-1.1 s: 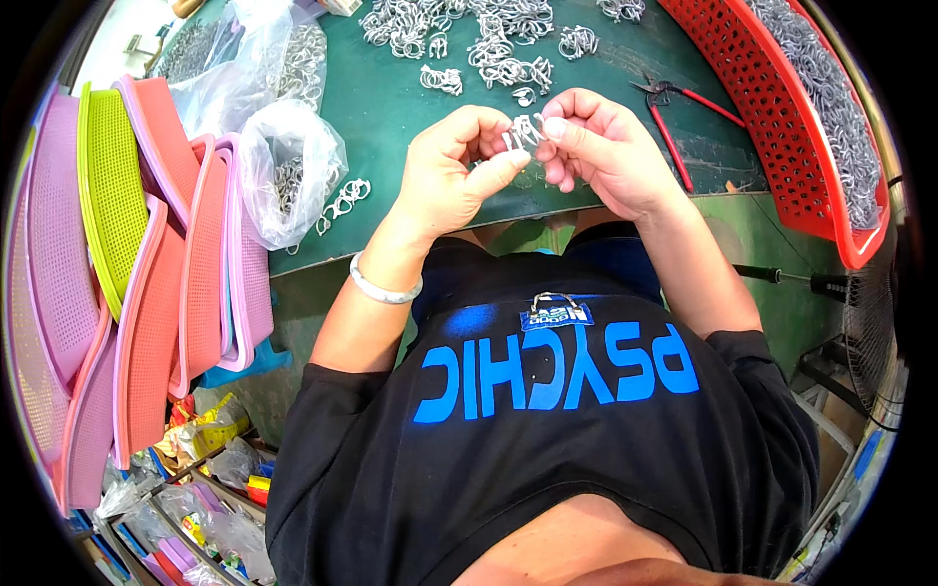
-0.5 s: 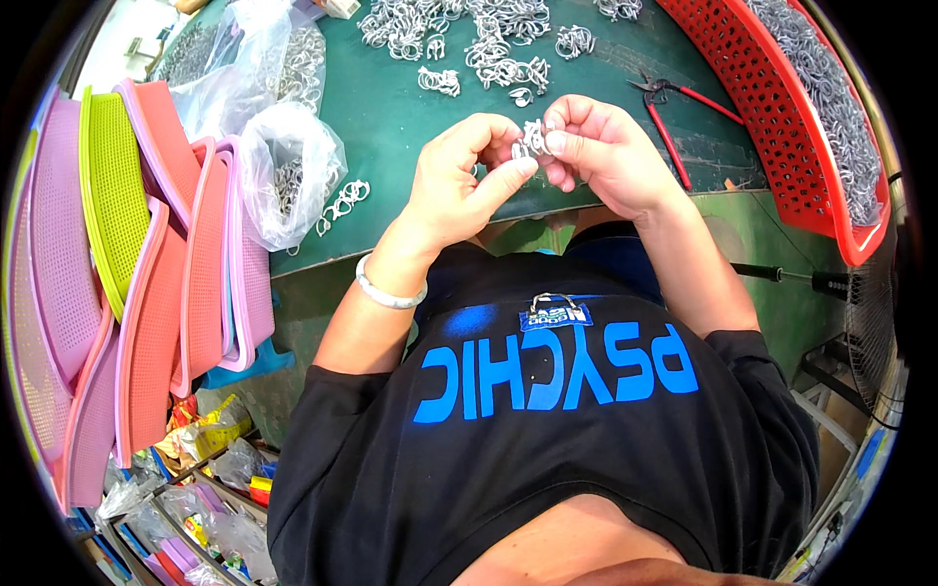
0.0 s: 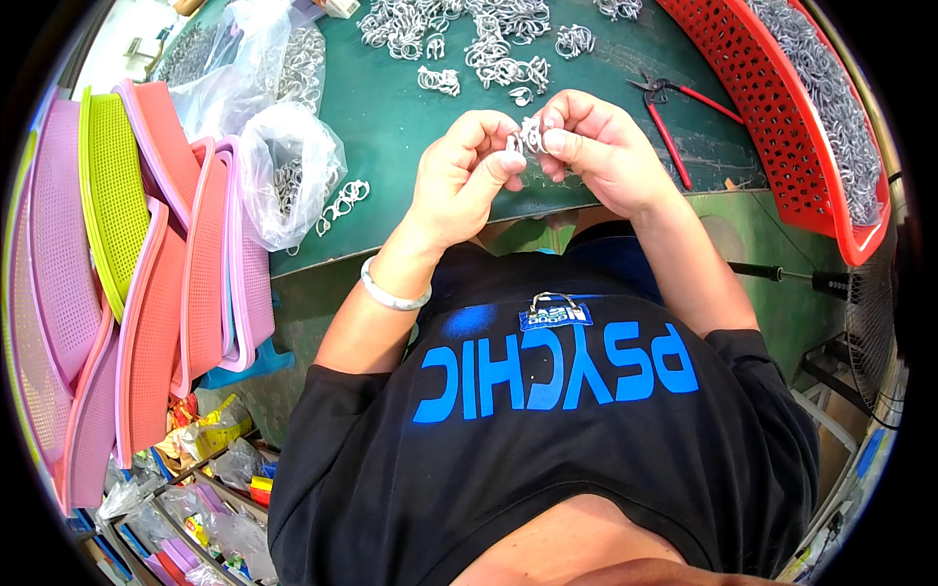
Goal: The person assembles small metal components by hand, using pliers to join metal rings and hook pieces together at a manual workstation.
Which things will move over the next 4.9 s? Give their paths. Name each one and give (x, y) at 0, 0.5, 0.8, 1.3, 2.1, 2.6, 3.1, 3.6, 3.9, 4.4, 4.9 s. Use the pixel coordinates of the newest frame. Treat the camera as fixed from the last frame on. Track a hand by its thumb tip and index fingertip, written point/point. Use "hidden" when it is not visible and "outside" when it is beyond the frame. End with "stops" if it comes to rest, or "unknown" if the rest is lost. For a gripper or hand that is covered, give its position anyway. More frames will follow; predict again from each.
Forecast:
small cluster of linked silver metal rings and hooks: (526, 136) (521, 132) (517, 134) (507, 131) (522, 142) (529, 146) (516, 134) (517, 129) (519, 141) (533, 150) (531, 145)
left hand: (520, 155)/(517, 136) (517, 148)/(511, 132) (517, 150)/(504, 128) (506, 146)/(507, 129) (518, 164)/(502, 147) (521, 172)/(511, 150) (505, 159)/(504, 135) (497, 154)/(503, 126) (505, 160)/(498, 140) (517, 157)/(513, 154) (508, 136)/(513, 143)
right hand: (546, 134)/(546, 134) (544, 127)/(546, 132) (545, 123)/(546, 135) (532, 124)/(535, 135) (543, 140)/(549, 143) (552, 144)/(556, 151) (535, 129)/(541, 135) (536, 134)/(539, 134) (540, 135)/(541, 132) (548, 135)/(546, 130) (551, 144)/(560, 141)

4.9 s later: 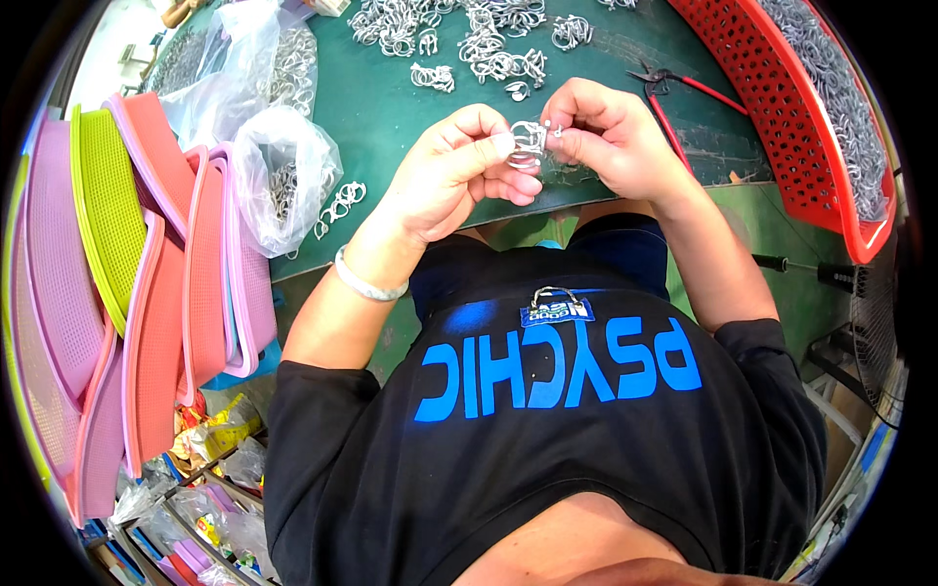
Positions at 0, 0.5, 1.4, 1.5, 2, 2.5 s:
left hand: (503, 134)/(509, 141) (488, 126)/(502, 131) (519, 132)/(524, 143) (516, 125)/(522, 137) (526, 132)/(529, 145) (499, 136)/(499, 150)
right hand: (548, 141)/(558, 137) (546, 141)/(555, 138) (558, 132)/(568, 127) (557, 131)/(568, 126) (563, 136)/(572, 131) (573, 91)/(591, 88)

